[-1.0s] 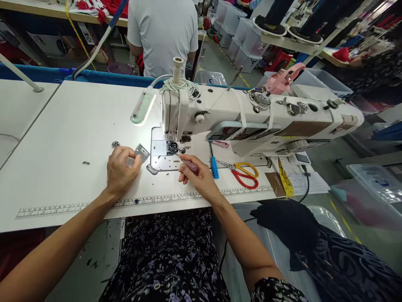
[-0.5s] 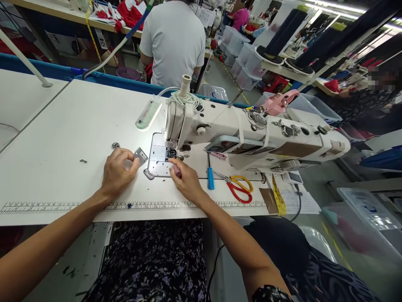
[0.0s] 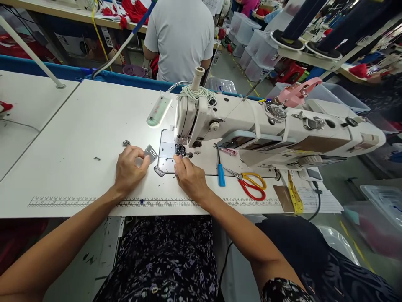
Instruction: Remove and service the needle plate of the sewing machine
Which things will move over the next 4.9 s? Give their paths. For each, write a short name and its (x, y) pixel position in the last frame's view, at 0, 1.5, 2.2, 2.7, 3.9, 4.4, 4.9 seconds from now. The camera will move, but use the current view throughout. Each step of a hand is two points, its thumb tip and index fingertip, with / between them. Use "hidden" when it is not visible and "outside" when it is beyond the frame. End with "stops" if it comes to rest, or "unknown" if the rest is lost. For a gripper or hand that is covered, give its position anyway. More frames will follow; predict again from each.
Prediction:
metal needle plate: (150, 154) (150, 154) (150, 154) (150, 155) hidden (154, 155) (158, 145)
pink-handled awl: hidden (180, 171) (177, 171) (176, 166) (210, 150) (207, 149) (206, 152)
right hand: (177, 167)/(173, 157) (180, 169)/(177, 161) (178, 170)/(175, 164) (178, 165)/(175, 162) (206, 150)/(200, 153) (203, 149)/(198, 155) (202, 152)/(196, 154)

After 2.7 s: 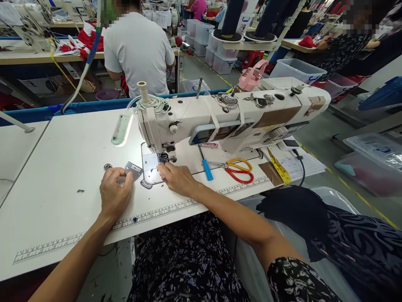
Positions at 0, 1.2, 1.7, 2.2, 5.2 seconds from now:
metal needle plate: (133, 171) hidden (137, 170) (138, 160) hidden
pink-handled awl: (162, 174) (189, 150) (186, 150) (186, 152) (180, 175)
right hand: (163, 173)/(161, 171) (185, 152)/(180, 156) (182, 151)/(180, 158) (181, 154)/(177, 157) (182, 178)/(176, 171)

